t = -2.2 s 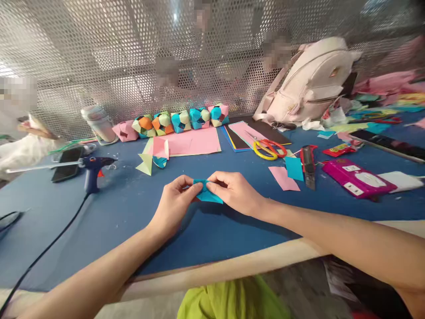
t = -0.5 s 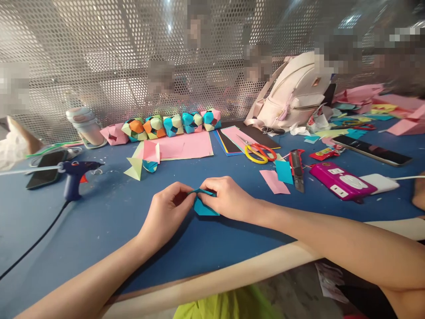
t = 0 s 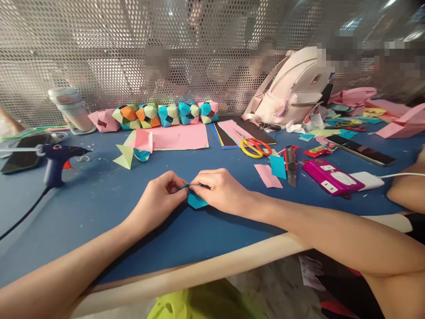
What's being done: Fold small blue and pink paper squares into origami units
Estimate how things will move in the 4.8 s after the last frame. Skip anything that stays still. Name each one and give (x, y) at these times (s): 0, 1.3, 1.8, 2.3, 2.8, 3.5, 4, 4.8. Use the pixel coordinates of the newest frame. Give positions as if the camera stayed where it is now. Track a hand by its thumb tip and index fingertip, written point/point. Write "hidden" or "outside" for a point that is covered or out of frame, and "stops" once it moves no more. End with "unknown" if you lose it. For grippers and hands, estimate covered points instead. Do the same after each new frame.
blue origami paper: (196, 198) (187, 180) (181, 188) (177, 190) (183, 192) (181, 188) (181, 191) (184, 189)
left hand: (188, 189)/(184, 192) (186, 182)/(183, 182) (185, 190)/(178, 189) (184, 188)/(178, 188) (186, 188)/(184, 189) (185, 187)/(180, 189) (186, 191)/(178, 192) (185, 189)/(183, 188)
right hand: (191, 187)/(192, 193) (194, 180)/(192, 172) (188, 179)/(187, 180) (187, 188)/(182, 191) (183, 182)/(185, 184) (187, 181)/(188, 184) (192, 186)/(186, 190) (188, 182)/(183, 184)

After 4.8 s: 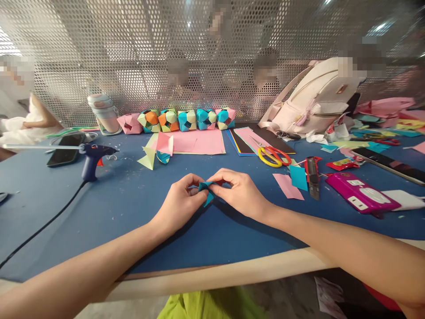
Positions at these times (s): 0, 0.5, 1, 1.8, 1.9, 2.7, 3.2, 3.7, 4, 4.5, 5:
blue origami paper: (207, 192) (206, 190) (208, 189) (208, 189) (209, 189) (207, 188) (205, 192) (209, 195) (209, 197) (210, 203) (211, 193)
left hand: (208, 192)/(205, 191) (207, 182)/(205, 184) (205, 183)/(208, 181) (202, 182)/(202, 187) (202, 184)/(202, 188) (205, 188)/(203, 189) (210, 189)/(206, 191) (213, 192)/(215, 193) (211, 195)/(217, 196) (210, 199)/(214, 207) (213, 186)/(217, 185)

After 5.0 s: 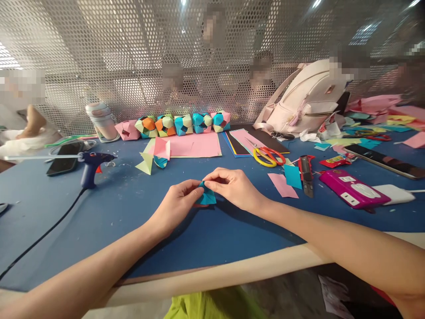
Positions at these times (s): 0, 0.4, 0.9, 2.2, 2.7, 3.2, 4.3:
left hand: (208, 188)/(212, 188) (204, 180)/(212, 183) (202, 178)/(209, 178) (205, 181)/(211, 184) (204, 183)/(207, 187) (201, 183)/(205, 187) (201, 183)/(205, 184)

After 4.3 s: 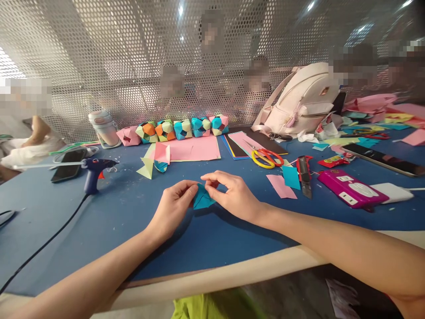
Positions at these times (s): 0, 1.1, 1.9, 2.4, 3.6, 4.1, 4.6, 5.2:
left hand: (199, 186)/(204, 187) (201, 185)/(204, 187) (201, 187)/(202, 190) (200, 189)/(204, 191) (200, 191)/(195, 194) (201, 192)/(199, 187) (204, 191)/(202, 185) (203, 191)/(201, 194)
right hand: (208, 186)/(201, 182) (208, 187)/(199, 188) (208, 188)/(200, 191) (205, 191)/(202, 195) (208, 185)/(209, 192) (208, 186)/(206, 192) (208, 190)/(212, 197) (204, 192)/(213, 199)

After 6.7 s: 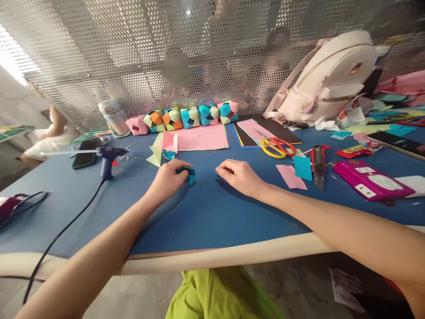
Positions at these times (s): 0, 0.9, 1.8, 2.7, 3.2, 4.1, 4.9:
blue origami paper: (190, 175) (175, 170) stops
small pink paper square: (171, 142) (165, 142) (214, 149) (224, 171) (224, 169) (230, 166) (229, 174)
left hand: (189, 173)/(194, 170) (154, 155)/(158, 152) (160, 156)/(167, 148) (219, 162)/(222, 159) (222, 163)/(221, 160) (223, 166)/(215, 166) (212, 174)/(218, 175)
right hand: (218, 169)/(220, 177) (191, 154)/(185, 153) (221, 150)/(220, 136) (235, 166)/(230, 165) (233, 164)/(240, 174) (238, 162)/(237, 164) (234, 166)/(228, 161)

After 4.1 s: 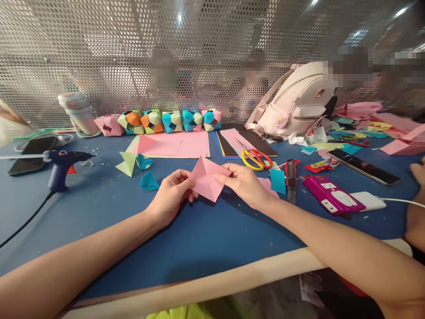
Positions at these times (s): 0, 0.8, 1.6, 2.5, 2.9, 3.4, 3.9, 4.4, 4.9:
small pink paper square: (209, 179) (208, 187) (208, 193) (210, 199) stops
left hand: (200, 181)/(192, 180) (189, 187)/(196, 188) (189, 184)/(194, 183) (191, 191)/(195, 193) (191, 187)/(196, 191) (192, 188)/(195, 190) (190, 189)/(194, 191) (194, 188)/(194, 192) (194, 188)/(194, 191)
right hand: (216, 177)/(216, 178) (213, 179)/(207, 173) (212, 182)/(207, 183) (216, 187)/(210, 192) (217, 189)/(210, 195) (216, 198)/(209, 204) (216, 202)/(212, 209) stops

